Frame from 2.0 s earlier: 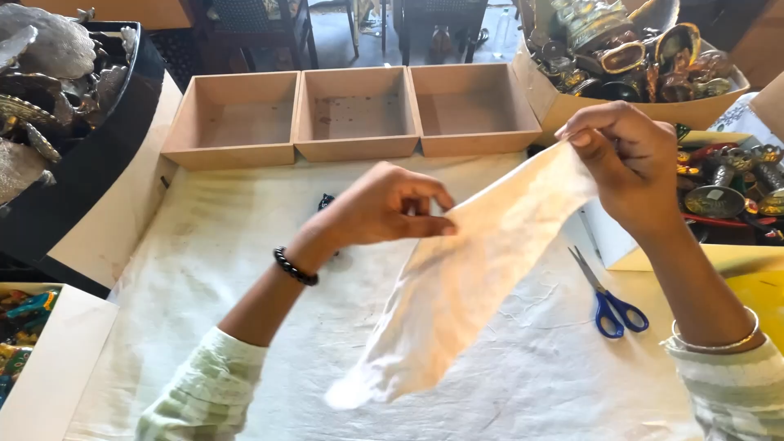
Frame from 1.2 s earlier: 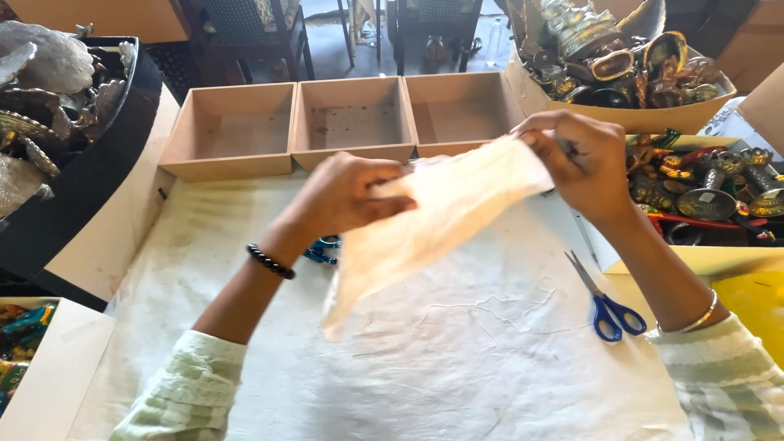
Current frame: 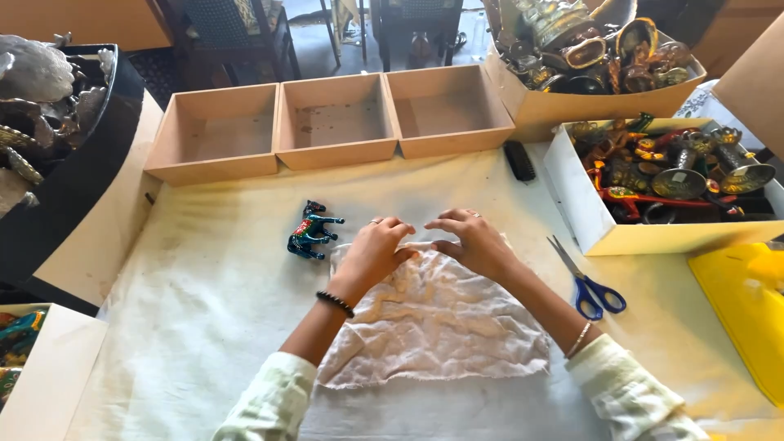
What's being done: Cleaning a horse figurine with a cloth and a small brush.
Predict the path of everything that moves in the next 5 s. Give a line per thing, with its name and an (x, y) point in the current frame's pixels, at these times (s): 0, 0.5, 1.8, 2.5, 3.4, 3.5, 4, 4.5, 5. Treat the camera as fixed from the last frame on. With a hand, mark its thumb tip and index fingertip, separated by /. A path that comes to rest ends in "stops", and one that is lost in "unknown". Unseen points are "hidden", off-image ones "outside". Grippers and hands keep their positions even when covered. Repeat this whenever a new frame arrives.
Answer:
white cleaning cloth: (431, 316) (433, 316) (428, 319) (431, 305) (419, 309) (417, 309) (416, 312) (428, 315) (428, 315)
blue-handled scissors: (584, 283) (584, 283) (584, 283) (584, 283) (584, 283) (584, 283) (584, 283) (589, 335) outside
left hand: (414, 251)/(413, 232) (424, 242)/(420, 238) (419, 239)/(416, 231) (427, 361)/(431, 354) (412, 349)/(418, 347) (408, 347)/(415, 345) (405, 358)/(408, 353) (422, 395)/(421, 378) (412, 389)/(421, 377)
right hand: (433, 245)/(428, 227) (434, 232)/(434, 230) (444, 260)/(438, 236) (444, 363)/(444, 354) (430, 367)/(441, 366) (426, 368)/(439, 365) (545, 289)/(539, 277) (607, 355)/(612, 338) outside

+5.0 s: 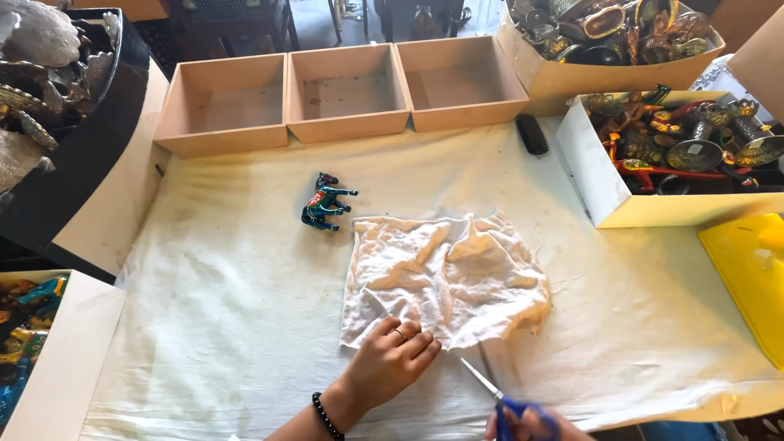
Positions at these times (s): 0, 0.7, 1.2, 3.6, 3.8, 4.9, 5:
white cleaning cloth: (443, 281) (441, 284) (441, 284) (210, 291) (283, 300) (305, 273) (358, 254)
torn-off white cloth piece: hidden hidden hidden (587, 268) (461, 284) (752, 276) (752, 276)
blue-handled scissors: (507, 402) (461, 392) (582, 372) (748, 311) stops
left hand: (425, 353)/(434, 342) (423, 362)/(434, 348) (420, 353)/(427, 343) (302, 297)/(298, 264) (474, 332)/(457, 253) (337, 279)/(347, 255) (373, 262)/(380, 246)
right hand: (525, 412)/(493, 434) (458, 412)/(459, 419) (571, 382)/(565, 357) (598, 258)/(581, 248) (471, 287)/(462, 270) (564, 266)/(578, 224) (468, 300)/(468, 223)

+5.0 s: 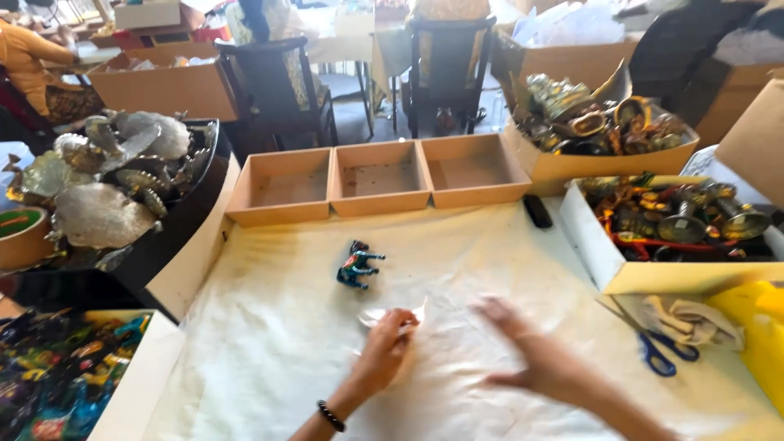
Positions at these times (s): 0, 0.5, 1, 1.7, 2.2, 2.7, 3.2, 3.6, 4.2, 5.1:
white cleaning cloth: (392, 323) (446, 313) (453, 269) (481, 293) (490, 292) (494, 301) (501, 295) (496, 293) (475, 301) (457, 310)
teal painted horse figurine: (358, 266) (363, 281) (448, 334) (443, 330) (431, 335) (427, 337) (427, 337) (427, 337) (420, 335) (438, 331)
left hand: (404, 338)/(410, 323) (387, 299)/(361, 264) (438, 354)/(436, 307) (438, 358)/(416, 293) (424, 364)/(411, 321) (465, 328)/(449, 293) (383, 325)/(391, 320) (77, 338)/(70, 317) (420, 344)/(410, 314) (452, 346)/(421, 309)
right hand: (490, 375)/(487, 303) (462, 364)/(448, 340) (456, 313)/(458, 280) (510, 311)/(487, 294) (511, 294)/(502, 285) (518, 298)/(505, 290) (528, 300)/(519, 283) (524, 295)/(515, 277) (492, 304)/(489, 291) (471, 323)/(469, 315)

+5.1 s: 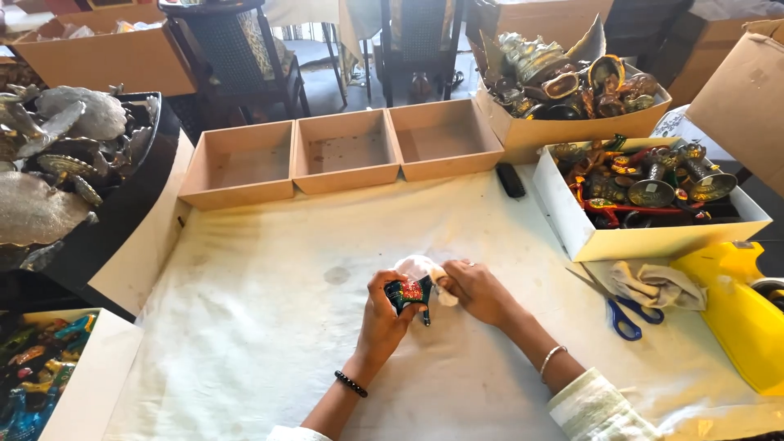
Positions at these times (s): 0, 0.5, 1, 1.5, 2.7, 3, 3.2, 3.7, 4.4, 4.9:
white cleaning cloth: (425, 273) (403, 277) (398, 294) (425, 295) (440, 302) (441, 293) (442, 287) (444, 273) (451, 270) (457, 267)
teal painted horse figurine: (408, 294) (411, 304) (416, 310) (443, 289) (416, 308) (426, 295) (415, 303) (429, 299) (422, 304) (432, 302)
left hand: (425, 306)/(392, 271) (524, 382)/(487, 329) (530, 427)/(462, 334) (434, 302)/(418, 278) (431, 320)/(423, 299) (417, 318)/(414, 311) (430, 318)/(419, 305) (435, 321)/(429, 288) stops
right hand: (444, 282)/(442, 274) (415, 321)/(405, 281) (425, 306)/(411, 299) (435, 317)/(426, 286) (430, 293)/(425, 276) (404, 319)/(390, 294) (416, 305)/(404, 285) (445, 270)/(445, 265) (427, 293)/(429, 278) (457, 278)/(455, 269)

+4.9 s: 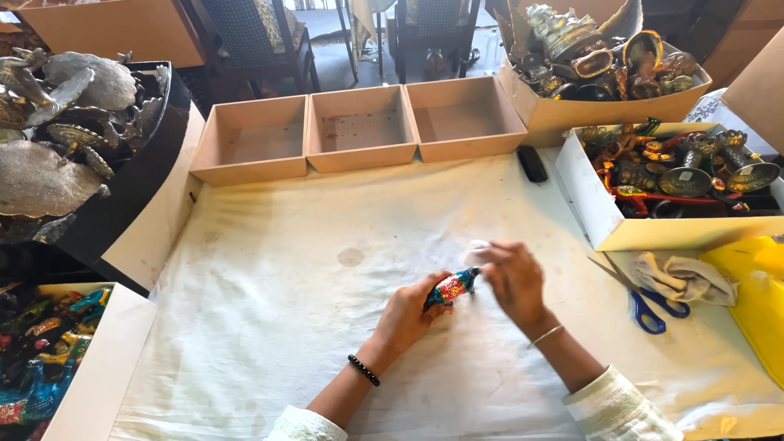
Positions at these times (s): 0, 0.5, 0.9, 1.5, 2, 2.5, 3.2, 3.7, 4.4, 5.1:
white cleaning cloth: (479, 252) (482, 248) (469, 271) (487, 261) (429, 261) (454, 241) (455, 239) (433, 307) (437, 289) (456, 254)
teal painted horse figurine: (451, 288) (436, 290) (450, 291) (442, 279) (422, 274) (431, 278) (434, 277) (438, 273) (434, 275) (435, 279)
left hand: (450, 309)/(449, 272) (450, 306)/(440, 273) (451, 311)/(450, 273) (449, 304)/(444, 276) (433, 300)/(429, 272) (434, 302)/(437, 265) (436, 303)/(437, 263) stops
right hand: (479, 264)/(476, 254) (443, 282)/(441, 263) (468, 248)/(478, 269) (502, 234)/(484, 247) (438, 291)/(416, 256) (465, 271)/(438, 254) (466, 262)/(440, 245) (435, 311)/(422, 270) (437, 294)/(427, 272) (464, 275)/(451, 256)

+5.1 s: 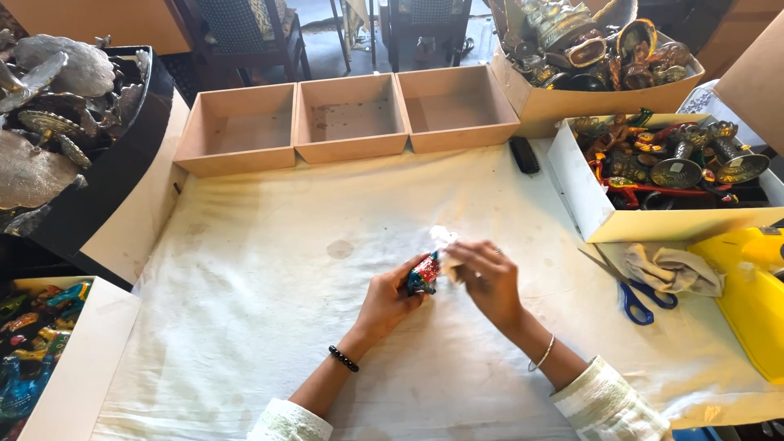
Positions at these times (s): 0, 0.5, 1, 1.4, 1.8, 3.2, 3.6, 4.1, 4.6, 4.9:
white cleaning cloth: (446, 246) (425, 248) (434, 251) (436, 232) (418, 254) (436, 240) (442, 246) (420, 259) (429, 265) (433, 268)
left hand: (426, 295)/(425, 251) (426, 291)/(419, 273) (422, 292)/(415, 259) (435, 297)/(418, 250) (430, 296)/(416, 254) (426, 287)/(413, 252) (426, 288)/(413, 251) (431, 282)/(411, 250) (430, 279)/(417, 254) (432, 292)/(423, 262)
right hand: (454, 268)/(440, 249) (435, 281)/(413, 251) (443, 274)/(425, 261) (461, 263)/(439, 232) (445, 284)/(425, 257) (440, 268)/(441, 247) (450, 281)/(445, 256) (434, 290)/(425, 267) (441, 281)/(433, 273) (435, 299)/(428, 279)

